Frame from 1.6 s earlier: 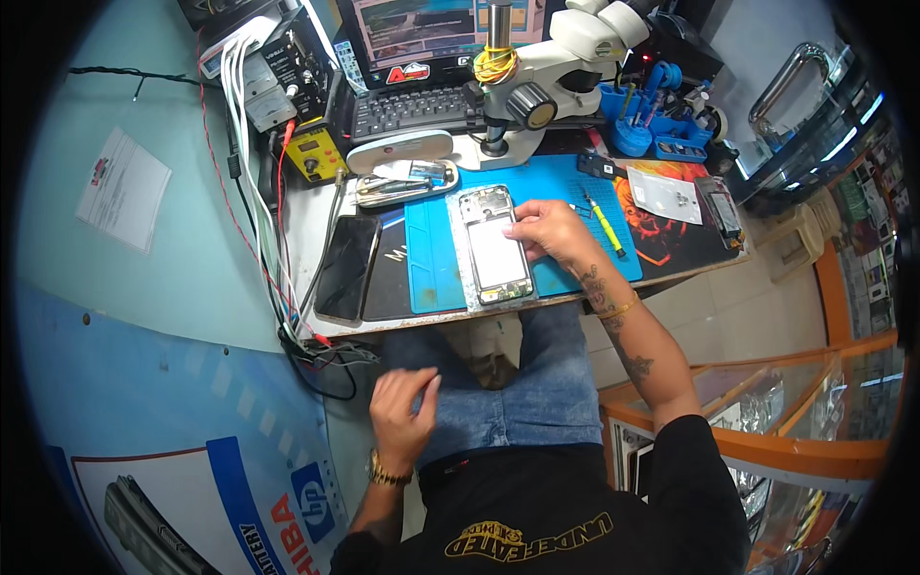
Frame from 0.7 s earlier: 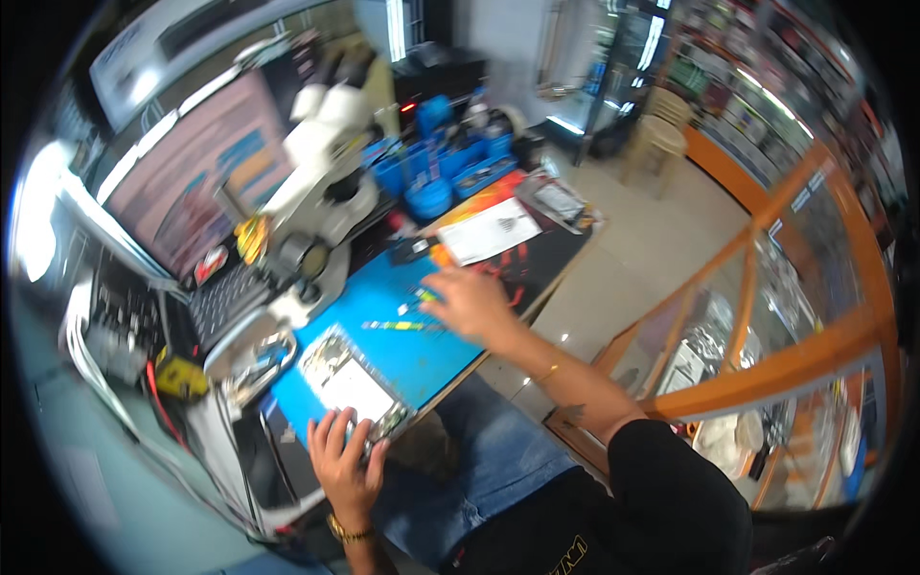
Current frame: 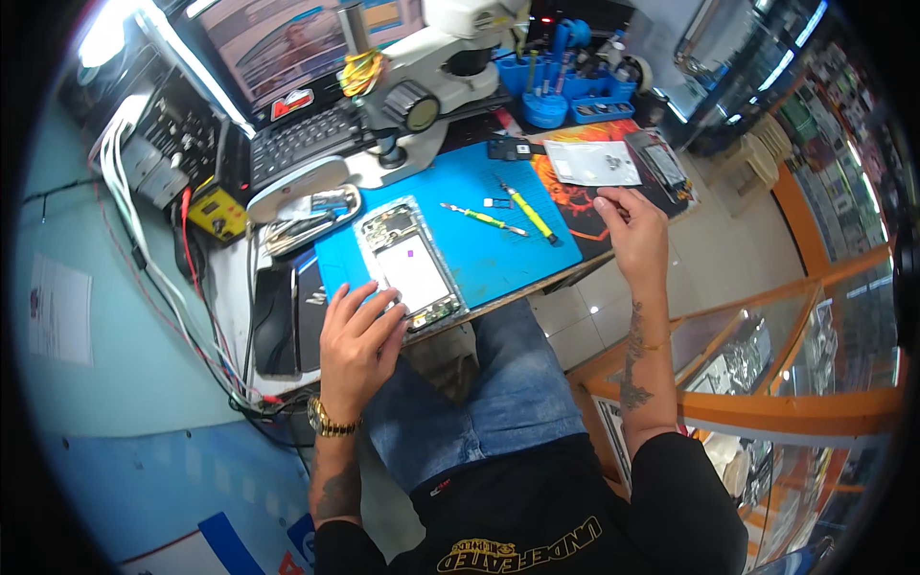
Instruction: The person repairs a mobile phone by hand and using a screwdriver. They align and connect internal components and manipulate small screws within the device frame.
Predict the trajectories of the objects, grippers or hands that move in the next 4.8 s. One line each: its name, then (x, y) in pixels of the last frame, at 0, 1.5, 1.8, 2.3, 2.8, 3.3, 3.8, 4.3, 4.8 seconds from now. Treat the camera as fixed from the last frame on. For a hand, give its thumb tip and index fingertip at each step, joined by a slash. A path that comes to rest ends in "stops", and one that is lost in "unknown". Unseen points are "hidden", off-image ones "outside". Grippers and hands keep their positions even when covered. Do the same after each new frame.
small green screwdriver: (484, 218) (459, 306) (483, 300) (500, 290) (628, 183) (590, 199) (592, 212) stops
curved metal tweezers: hidden hidden hidden hidden hidden hidden hidden (267, 229) (400, 357)
left hand: (397, 324)/(398, 307) (417, 331)/(407, 306) (424, 332)/(407, 310) (421, 337)/(413, 316) (349, 368)/(351, 342) (313, 320)/(303, 292) (288, 253)/(286, 252) (233, 241)/(232, 233) (339, 381)/(333, 374)
right hand: (600, 199)/(602, 193) (484, 324)/(477, 310) (501, 321)/(494, 300) (514, 308)/(502, 287) (618, 197)/(623, 174) (594, 215)/(596, 192) (629, 254)/(627, 234) (591, 285)/(592, 267) (491, 369)/(486, 325)

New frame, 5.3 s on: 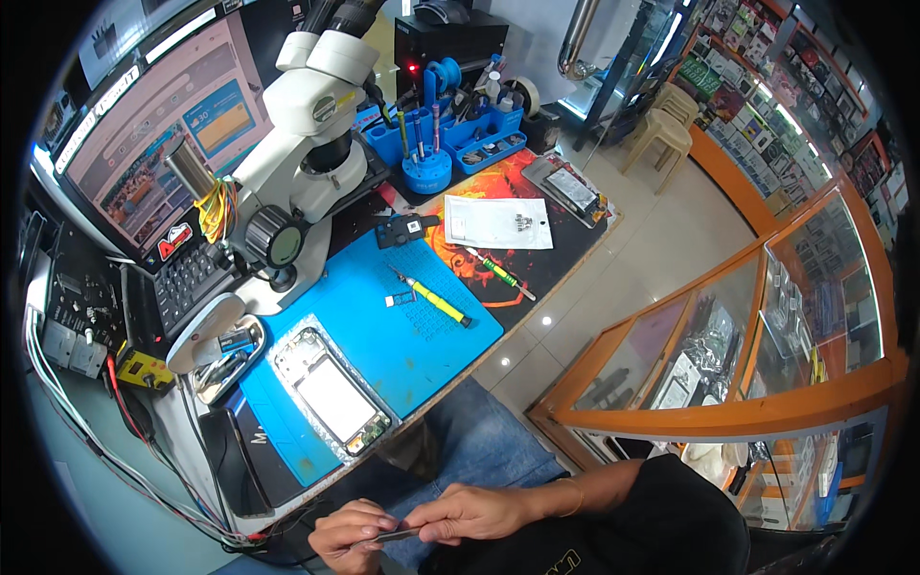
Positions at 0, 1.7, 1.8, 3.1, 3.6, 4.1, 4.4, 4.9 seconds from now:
curved metal tweezers: (391, 535) (390, 404) stops
left hand: (378, 543)/(376, 523) (384, 443)/(373, 436) (384, 443)/(373, 436) (388, 443)/(381, 434) (387, 443)/(379, 435) (385, 443)/(378, 434) (390, 443)/(383, 431) (388, 441)/(383, 429)
right hand: (421, 538)/(399, 533) (411, 409)/(395, 399) stops

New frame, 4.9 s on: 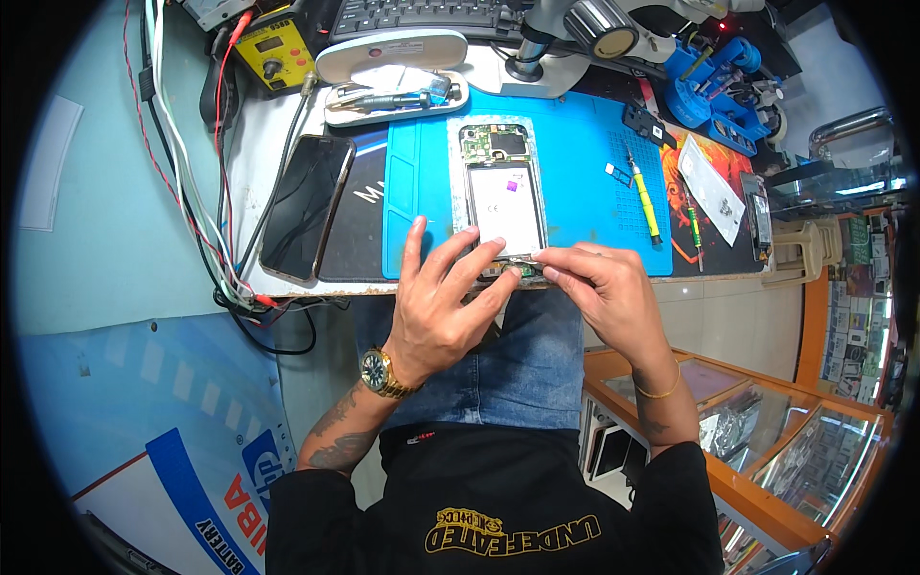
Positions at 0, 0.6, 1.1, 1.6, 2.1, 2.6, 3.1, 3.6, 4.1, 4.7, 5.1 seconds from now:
curved metal tweezers: (535, 259) (534, 259) (535, 259) (535, 258) (547, 257) hidden hidden hidden (576, 296) (625, 235) (614, 218)
left hand: (496, 289)/(511, 274) (497, 290)/(505, 277) (499, 290)/(510, 271) (491, 288)/(509, 270) (489, 290)/(508, 273) (483, 292)/(483, 266) (485, 296)/(480, 272) (477, 285)/(476, 260) (485, 295)/(492, 261) (482, 284)/(485, 239) (493, 281)/(489, 235)
right hand: (550, 273)/(542, 255) (549, 274)/(540, 255) (549, 273)/(540, 253) (547, 272)/(538, 252) (562, 271)/(553, 250) (540, 296)/(530, 267) (515, 304)/(512, 261) (522, 296)/(518, 249) (543, 286)/(554, 240) (578, 218)/(571, 181) (661, 132)/(649, 108)

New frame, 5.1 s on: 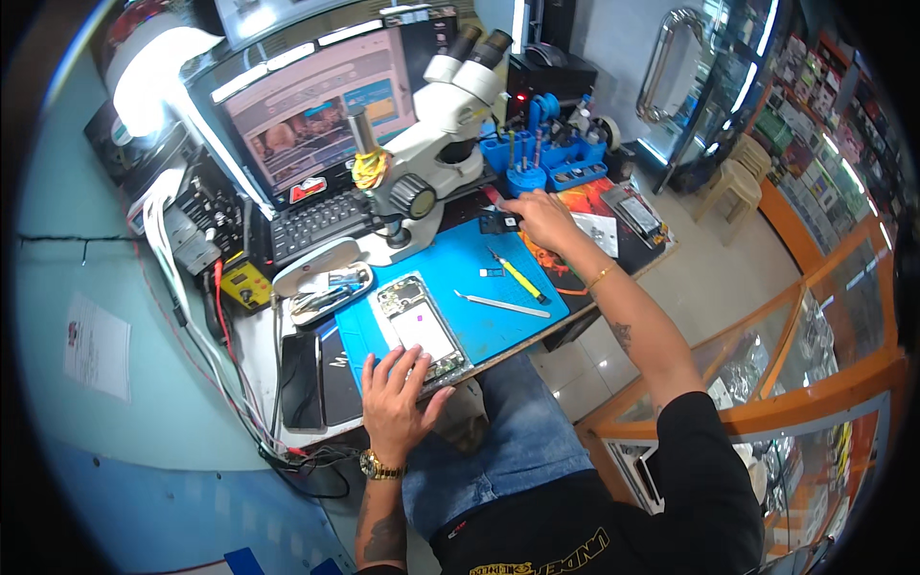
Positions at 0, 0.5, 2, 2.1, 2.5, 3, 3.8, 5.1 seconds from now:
narrow black speaker cover: hidden hidden (484, 360) (488, 359) (496, 361) (487, 362) (443, 376) (442, 371)
left hand: (446, 389)/(425, 359) (452, 392)/(427, 358) (443, 392)/(439, 382) (448, 394)/(443, 385) (454, 396)/(451, 390) (452, 396)/(446, 389) (426, 391)/(418, 374) (430, 392)/(423, 377)
right hand: (521, 214)/(504, 203) (545, 233)/(529, 193) (475, 371)/(468, 358) (475, 370)/(472, 357) (487, 369)/(476, 358) (481, 368)/(472, 356) (468, 359)/(463, 364) (464, 364)/(462, 356)

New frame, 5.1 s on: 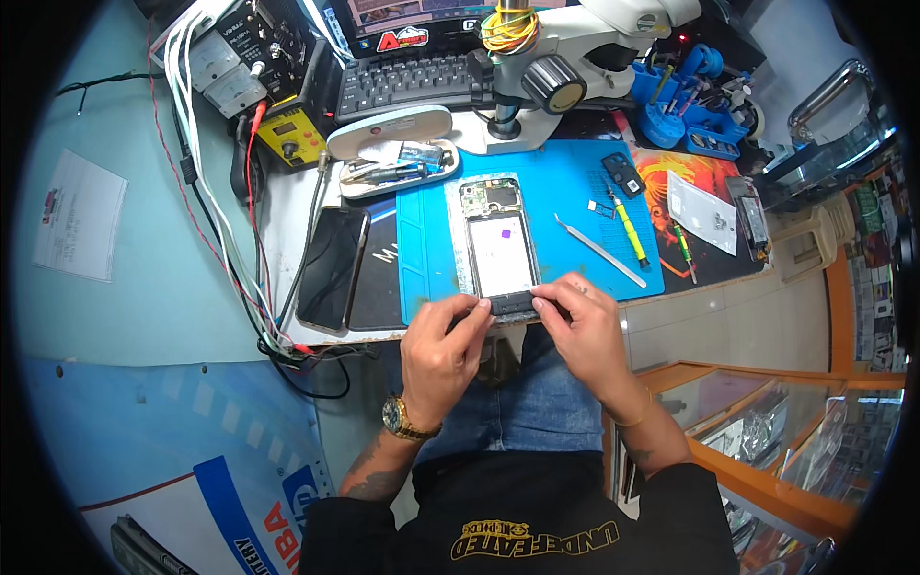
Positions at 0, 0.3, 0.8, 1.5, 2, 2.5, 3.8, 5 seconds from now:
left hand: (485, 321)/(486, 303) (487, 325)/(489, 310) (492, 334)/(484, 310) (486, 340)/(483, 321) (484, 339)/(483, 320) (486, 339)/(483, 322) (484, 334)/(480, 318) (486, 326)/(481, 297)
right hand: (536, 302)/(538, 292) (531, 314)/(534, 293) (536, 326)/(534, 298) (539, 334)/(538, 314) (538, 333)/(538, 314) (539, 330)/(538, 309) (541, 337)/(529, 313) (545, 328)/(525, 304)

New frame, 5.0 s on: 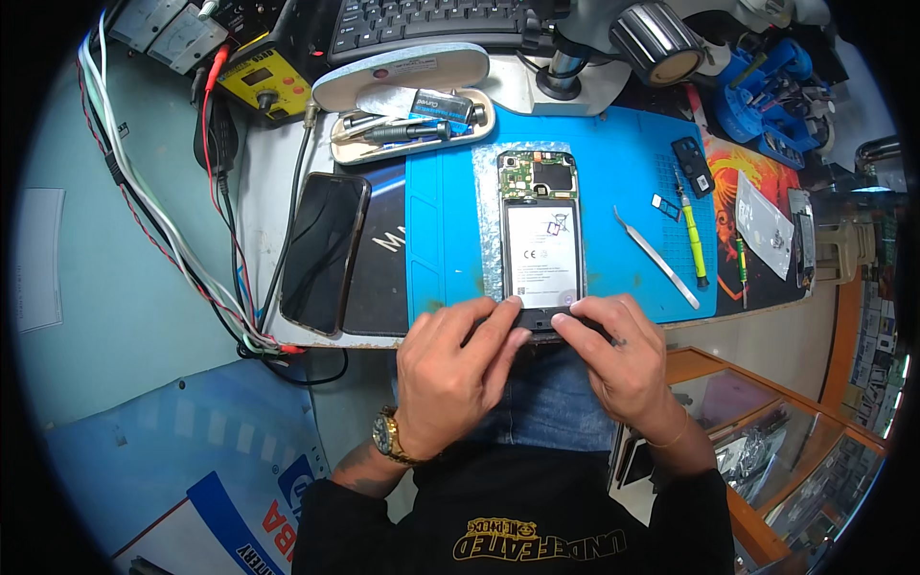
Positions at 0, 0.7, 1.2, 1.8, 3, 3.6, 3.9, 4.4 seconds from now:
left hand: (512, 334)/(510, 302) (479, 311)/(534, 277) (485, 304)/(524, 260) (491, 304)/(510, 273) (499, 319)/(506, 298) (514, 335)/(515, 316) (517, 336)/(520, 312) (530, 342)/(532, 303)
right hand: (580, 341)/(563, 316) (563, 337)/(562, 318) (552, 336)/(560, 316) (555, 335)/(562, 322) (569, 341)/(566, 323) stops

